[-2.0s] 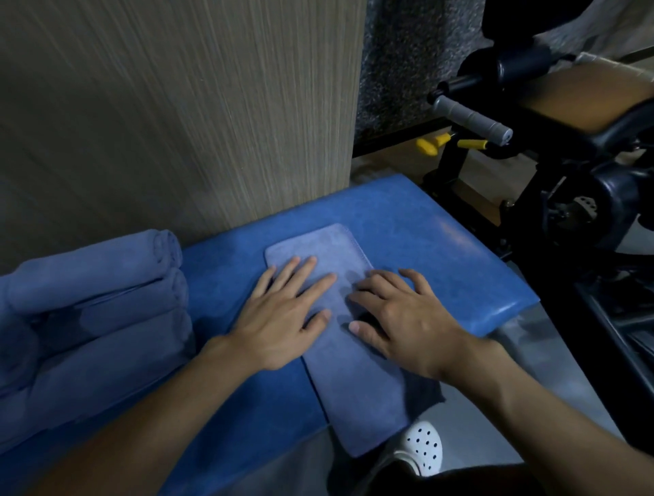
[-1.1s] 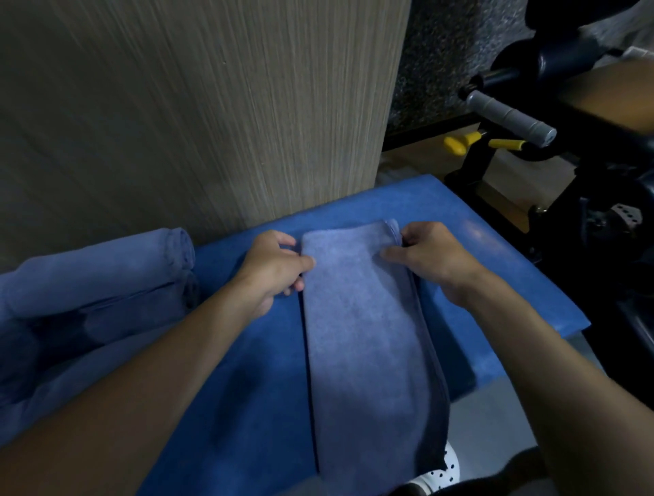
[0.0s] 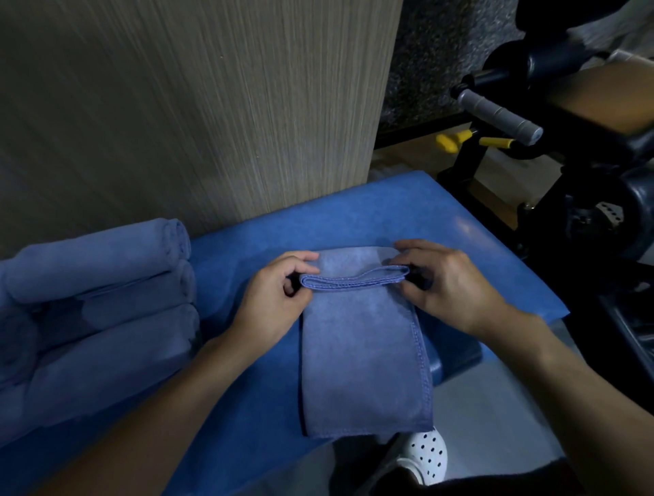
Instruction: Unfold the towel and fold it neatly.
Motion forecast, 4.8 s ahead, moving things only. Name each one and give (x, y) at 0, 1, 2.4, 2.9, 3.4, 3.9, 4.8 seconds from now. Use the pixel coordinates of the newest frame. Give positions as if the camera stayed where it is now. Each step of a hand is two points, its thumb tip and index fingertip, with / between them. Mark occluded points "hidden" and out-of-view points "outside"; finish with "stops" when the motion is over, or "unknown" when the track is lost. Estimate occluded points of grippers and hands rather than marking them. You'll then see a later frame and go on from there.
light blue towel: (363, 337) (362, 338) (361, 314) (357, 312) (361, 320) (246, 265) (166, 293)
left hand: (311, 286)/(321, 277) (326, 289)/(316, 255) (333, 306)/(331, 261) (326, 341)/(331, 316) (337, 364)/(335, 299) (181, 319)/(147, 247) (17, 350)/(22, 305)
right hand: (399, 283)/(389, 269) (383, 283)/(391, 250) (391, 308)/(389, 268) (380, 325)/(402, 310) (384, 342)/(397, 308) (251, 268)/(271, 259) (119, 303)/(169, 269)

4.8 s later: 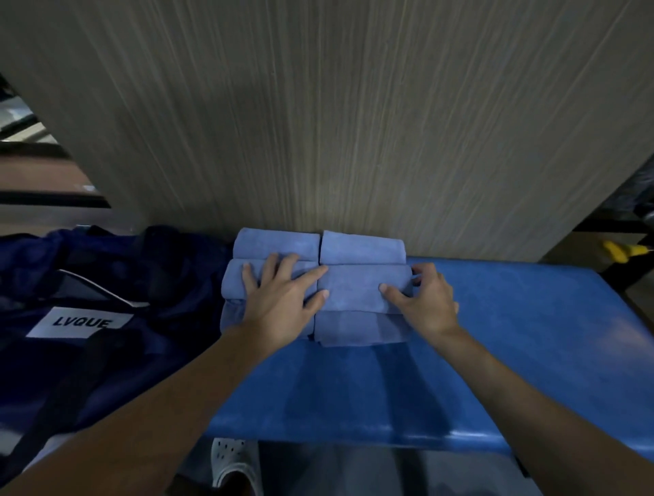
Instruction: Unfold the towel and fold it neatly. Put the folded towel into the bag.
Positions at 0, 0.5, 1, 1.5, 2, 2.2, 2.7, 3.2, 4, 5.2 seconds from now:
navy duffel bag: (102, 332) (102, 332) (102, 332) (88, 339) (52, 363) (22, 352) (85, 259) (447, 256) (549, 343) (462, 335)
left hand: (323, 289)/(322, 264) (145, 270)/(157, 256) (4, 306)/(16, 259) outside outside outside outside (330, 160)/(296, 151) (484, 284)/(460, 259) (391, 284)/(369, 252)
right hand: (378, 285)/(407, 275) (251, 271)/(246, 262) (140, 331)/(155, 288) (130, 324)/(168, 287) (157, 326)/(143, 317) (138, 298)/(127, 269) (243, 191)/(237, 136) (625, 231)/(649, 163) outside (550, 334)/(582, 303)

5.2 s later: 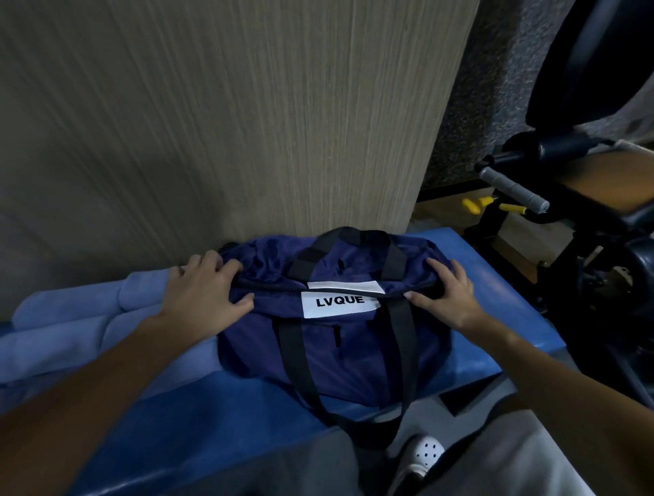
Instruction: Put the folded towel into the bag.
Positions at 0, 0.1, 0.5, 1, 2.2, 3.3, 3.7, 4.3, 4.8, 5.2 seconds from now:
light blue towel: (133, 327) (133, 327) (133, 327) (118, 335) (221, 254) (337, 277) (340, 286) (340, 257) (327, 284) (309, 283)
navy duffel bag: (337, 319) (337, 320) (334, 323) (334, 323) (334, 323) (334, 323) (340, 329) (348, 327) stops
left hand: (253, 294)/(237, 268) (251, 296)/(238, 262) (162, 323)/(162, 310) (139, 353)/(142, 332) (234, 256)/(222, 234) (271, 299)/(290, 293) (264, 292)/(281, 262) (268, 274)/(282, 228) (281, 278)/(298, 208) (280, 282)/(292, 204)
right hand: (406, 294)/(428, 260) (409, 296)/(427, 264) (293, 294)/(294, 278) (152, 334)/(162, 307) (227, 234)/(250, 243) (332, 260)/(352, 229) (337, 272)/(351, 240) (331, 247)/(354, 213) (316, 272)/(337, 243) (289, 274)/(317, 258)

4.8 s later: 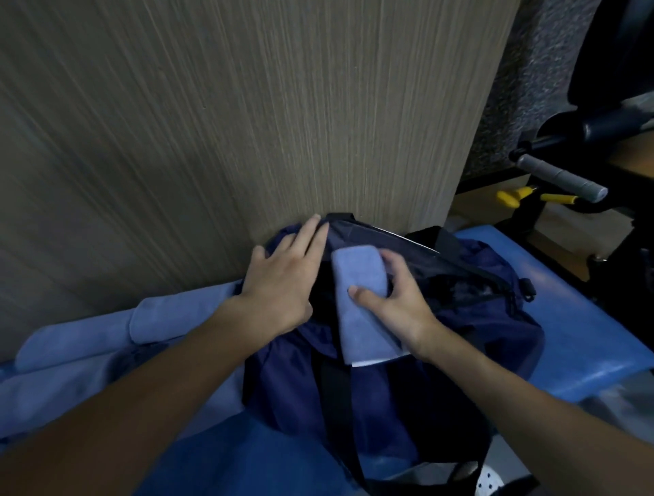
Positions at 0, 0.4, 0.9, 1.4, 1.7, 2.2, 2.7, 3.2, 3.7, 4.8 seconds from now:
light blue towel: (365, 304) (341, 302) (315, 295) (305, 290) (299, 295) (295, 299) (306, 297) stops
navy duffel bag: (393, 353) (390, 355) (390, 349) (392, 352) (392, 356) (392, 357) (394, 347) (392, 336) stops
light blue towel: (56, 394) (56, 394) (56, 394) (56, 394) (56, 394) (56, 394) (56, 394) (56, 394) (66, 398) (309, 321)
left hand: (309, 298)/(324, 215) (309, 305)/(318, 212) (309, 319)/(313, 216) (307, 321)/(309, 223) (306, 327)/(308, 227) (304, 334)/(306, 238) (302, 337)/(303, 243) (91, 391)/(103, 358) (37, 438)/(49, 414) (296, 318)/(279, 274)
right hand: (350, 290)/(371, 253) (318, 292)/(346, 271) (296, 294)/(327, 262) (288, 311)/(311, 268) (291, 323)/(299, 283) (285, 328)/(294, 283) (298, 306)/(311, 293) (168, 357)/(175, 357) (62, 395)/(84, 382) (297, 299)/(328, 235)

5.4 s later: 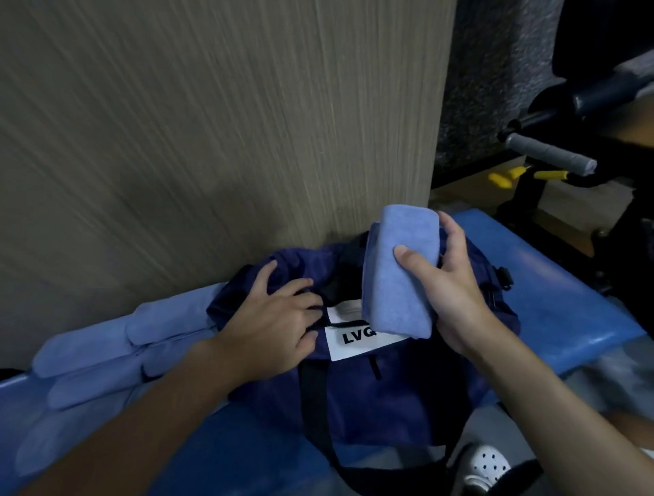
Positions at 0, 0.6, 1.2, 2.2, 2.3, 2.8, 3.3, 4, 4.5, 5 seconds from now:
navy duffel bag: (368, 343) (378, 339) (367, 335) (368, 341) (369, 342) (370, 341) (373, 341) (351, 341) stops
light blue towel: (402, 271) (359, 290) (326, 283) (319, 290) (318, 290) (318, 288) (319, 296) stops
light blue towel: (174, 315) (174, 315) (174, 315) (174, 315) (174, 315) (174, 315) (174, 315) (174, 315) (190, 320) (158, 277)
left hand: (311, 334)/(309, 327) (304, 279)/(299, 198) (279, 287)/(283, 200) (280, 313)/(285, 223) (280, 315)/(285, 225) (282, 314)/(286, 227) (286, 305)/(285, 245) (135, 394)/(158, 375) (137, 394)/(167, 365) (93, 350)/(119, 304)
right hand: (394, 245)/(430, 209) (342, 265)/(352, 247) (310, 279)/(338, 253) (305, 323)/(317, 267) (303, 323)/(309, 269) (299, 324)/(304, 280) (306, 319)/(313, 313) (163, 326)/(165, 309) (171, 336)/(186, 309) (131, 276)/(153, 257)

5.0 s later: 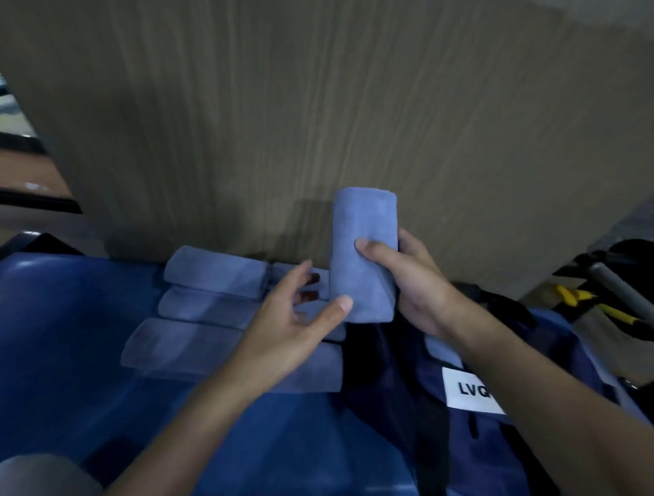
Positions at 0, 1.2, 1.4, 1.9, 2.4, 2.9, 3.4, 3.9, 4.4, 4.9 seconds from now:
navy duffel bag: (475, 399) (472, 395) (467, 390) (463, 388) (456, 393) (446, 393) (439, 393) (451, 390) (459, 353) (459, 353)
light blue towel: (364, 255) (603, 412) (543, 360) (485, 345) (479, 346) (487, 340) (483, 340) (498, 328) hidden hidden
left hand: (346, 303)/(324, 262) (533, 299)/(541, 275) (542, 280)/(550, 261) (535, 274)/(545, 258) (528, 283)/(547, 265) (522, 288)/(543, 268) (506, 295)/(533, 278) (481, 298)/(498, 290) (254, 316)/(269, 302) (220, 319)/(232, 308)
right hand: (356, 245)/(359, 234) (592, 377)/(589, 353) (533, 330)/(542, 332) (481, 336)/(502, 319) (470, 342)/(492, 331) (465, 348)/(475, 316) (461, 353)/(467, 323) (469, 346)/(461, 330) (328, 283)/(325, 288) (218, 271)/(236, 240)

